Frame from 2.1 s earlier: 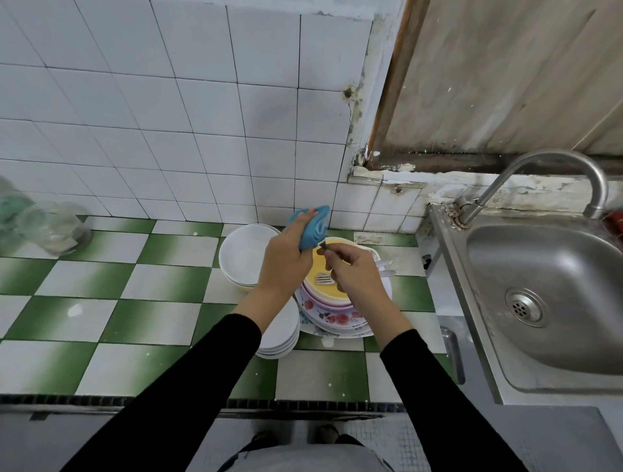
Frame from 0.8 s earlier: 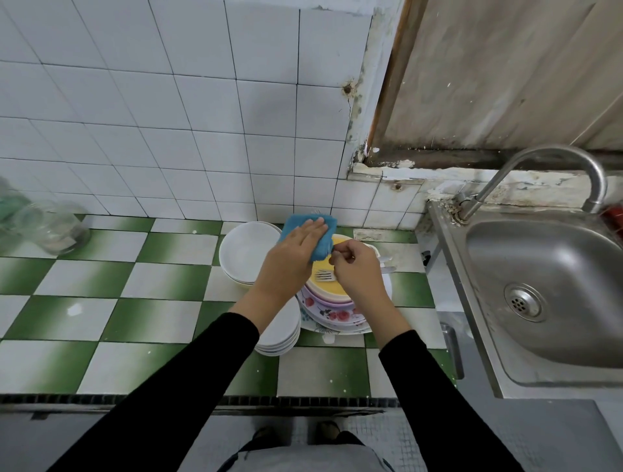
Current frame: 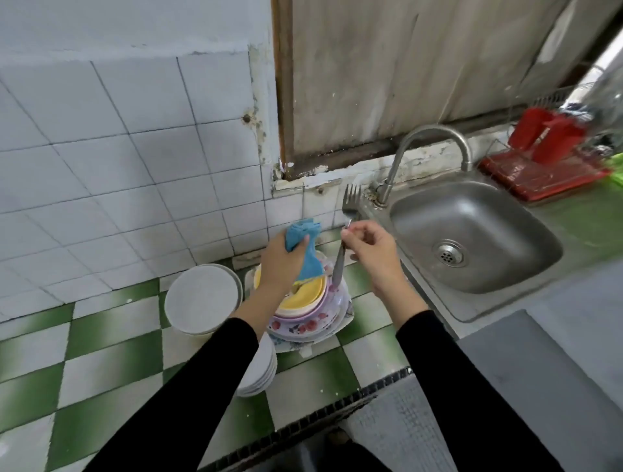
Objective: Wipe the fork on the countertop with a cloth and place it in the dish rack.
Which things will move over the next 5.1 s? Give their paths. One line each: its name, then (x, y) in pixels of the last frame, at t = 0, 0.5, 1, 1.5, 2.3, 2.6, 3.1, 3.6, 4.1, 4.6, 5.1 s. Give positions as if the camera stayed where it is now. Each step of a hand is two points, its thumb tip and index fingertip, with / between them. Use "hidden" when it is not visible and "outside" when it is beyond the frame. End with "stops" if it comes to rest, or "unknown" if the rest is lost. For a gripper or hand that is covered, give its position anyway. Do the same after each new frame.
blue cloth: (305, 247) (469, 231) (566, 155) (558, 129) (520, 178) (469, 207) (341, 262) (264, 293) (253, 281) (250, 279) (239, 275)
metal fork: (346, 234) (522, 237) outside (616, 133) (588, 130) (588, 130) hidden hidden hidden hidden hidden
metal fork: hidden hidden hidden hidden (302, 281) (302, 281) (302, 281) (302, 281) (302, 281) (301, 284) (286, 252)
left hand: (305, 233)/(302, 234) (476, 221)/(472, 217) (572, 149)/(566, 144) (562, 125)/(557, 117) (524, 175)/(521, 166) (468, 212)/(467, 197) (342, 270)/(336, 257) (265, 296)/(260, 283) (253, 279)/(250, 272) (243, 266)/(237, 265) (233, 262)/(229, 262)
right hand: (342, 233)/(345, 231) (533, 232)/(546, 237) outside (609, 130)/(607, 129) (553, 177)/(551, 179) (498, 205)/(493, 203) (365, 256)/(359, 253) (317, 290)/(314, 283) (308, 276)/(303, 274) (309, 273)/(302, 278) (287, 251)/(287, 254)

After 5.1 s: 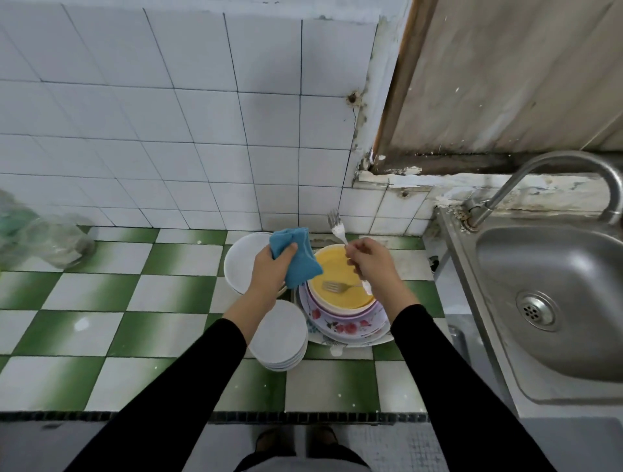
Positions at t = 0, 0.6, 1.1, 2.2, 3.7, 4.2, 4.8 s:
blue cloth: (296, 256) (291, 243) (281, 230) (285, 243) (287, 226) (290, 247) (304, 280)
metal fork: (349, 248) (325, 236) (306, 250) (304, 248) (305, 231) (296, 263) (309, 272)
left hand: (295, 242)/(291, 241) (283, 227)/(285, 225) (269, 215)/(276, 214) (275, 225)/(281, 225) (295, 218)/(283, 212) (298, 239)/(284, 231) (314, 266)/(306, 265)
right hand: (349, 248)/(349, 251) (322, 234)/(322, 234) (306, 254)/(306, 256) (307, 250)/(305, 252) (311, 246)/(304, 232) (304, 219)/(308, 222) (315, 213)/(313, 219)

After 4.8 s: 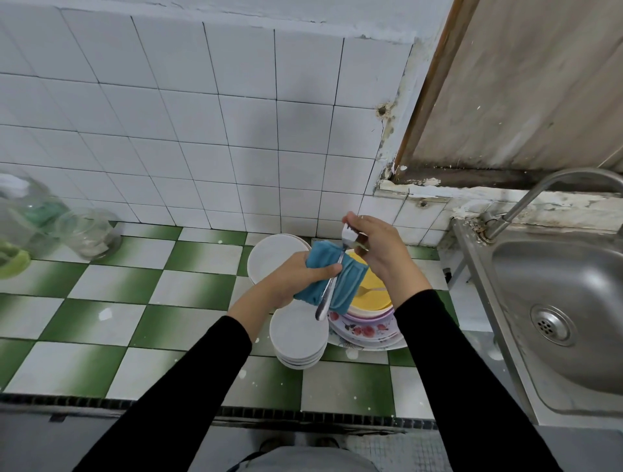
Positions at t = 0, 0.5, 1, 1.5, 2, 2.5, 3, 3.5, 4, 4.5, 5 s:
blue cloth: (332, 277) (334, 285) (301, 272) (288, 226) (320, 243) (317, 238) (317, 235) (320, 243) (326, 266) (318, 272) (322, 251)
metal fork: (336, 271) (349, 265) (346, 250) (330, 244) (344, 247) (342, 242) (342, 238) (350, 237) (352, 236) (362, 231) (334, 248)
left hand: (343, 264)/(334, 263) (346, 274)/(336, 271) (312, 255)/(298, 258) (293, 231)/(285, 227) (330, 258)/(324, 224) (323, 256)/(322, 222) (318, 253)/(323, 220) (314, 259)/(314, 234) (327, 258)/(326, 251) (319, 259)/(317, 260) (329, 237)/(321, 241)
right hand: (345, 215)/(342, 220) (372, 217)/(373, 227) (391, 234)/(390, 239) (360, 255)/(355, 250) (363, 249)/(357, 245) (357, 243)/(350, 239) (362, 241)/(356, 235) (385, 232)/(381, 231) (340, 244)/(334, 246) (357, 233)/(348, 240) (335, 253)/(331, 266)

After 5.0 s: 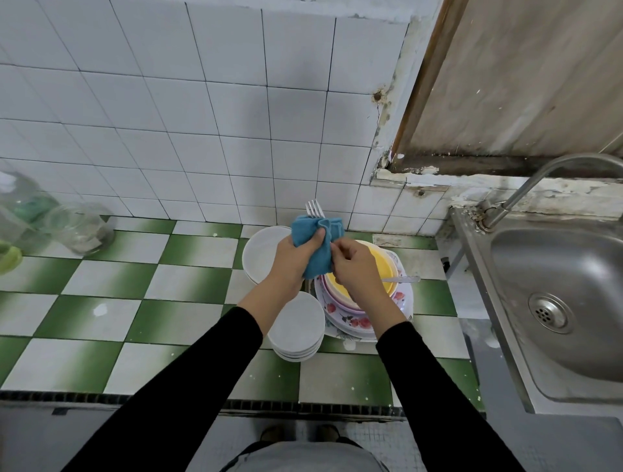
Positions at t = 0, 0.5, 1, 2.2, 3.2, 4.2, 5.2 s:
blue cloth: (317, 243) (314, 235) (297, 234) (315, 260) (306, 259) (544, 279) outside
metal fork: (329, 240) (328, 243) (334, 260) (316, 276) (353, 236) outside outside
left hand: (323, 229)/(316, 232) (320, 220)/(303, 221) (304, 218)/(290, 221) (333, 253)/(320, 247) (322, 252)/(311, 243) (549, 279)/(553, 270) outside
right hand: (330, 246)/(326, 258) (332, 247)/(329, 258) (339, 258)/(341, 277) (324, 235)/(321, 237) (383, 216)/(380, 225) outside outside

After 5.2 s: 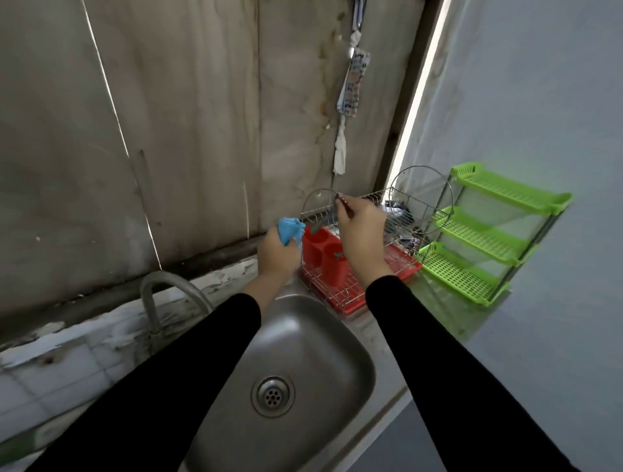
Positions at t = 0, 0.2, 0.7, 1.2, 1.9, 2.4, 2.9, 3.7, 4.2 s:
blue cloth: (290, 231) (283, 234) (278, 253) (204, 343) outside outside outside outside outside
metal fork: (329, 213) (320, 228) (320, 231) (317, 272) hidden hidden hidden hidden hidden
left hand: (291, 239)/(290, 231) (284, 244)/(283, 233) (277, 262)/(277, 249) (205, 357)/(204, 330) outside outside outside outside outside
right hand: (341, 202)/(338, 201) (326, 217)/(327, 223) (321, 229)/(322, 224) (244, 320)/(248, 300) outside outside outside outside outside

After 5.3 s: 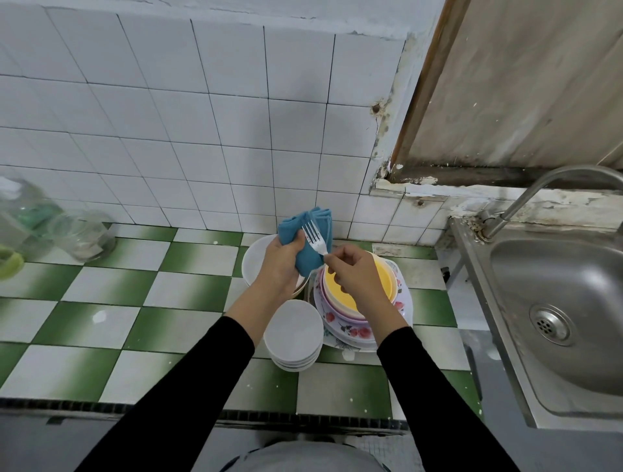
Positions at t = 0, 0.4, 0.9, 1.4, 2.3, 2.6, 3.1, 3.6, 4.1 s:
blue cloth: (307, 238) (303, 244) (304, 236) (310, 236) (313, 246) (319, 255) (314, 279) (270, 252) (311, 248)
metal fork: (326, 256) (332, 251) (328, 241) (329, 239) (308, 271) (316, 275) (338, 263) (335, 248) (339, 248)
left hand: (302, 231)/(301, 224) (296, 234)/(295, 227) (295, 226)/(302, 223) (303, 226)/(306, 219) (322, 241)/(315, 227) (331, 244)/(321, 241) (323, 264)/(321, 266) (266, 236)/(259, 241) (316, 267)/(316, 232)
right hand: (326, 257)/(328, 262) (334, 255)/(330, 255) (335, 252)/(329, 238) (334, 249)/(329, 244) (325, 221)/(323, 234) (332, 226)/(330, 236) (369, 218)/(361, 225) (380, 246)/(376, 246) (366, 255)/(360, 250)

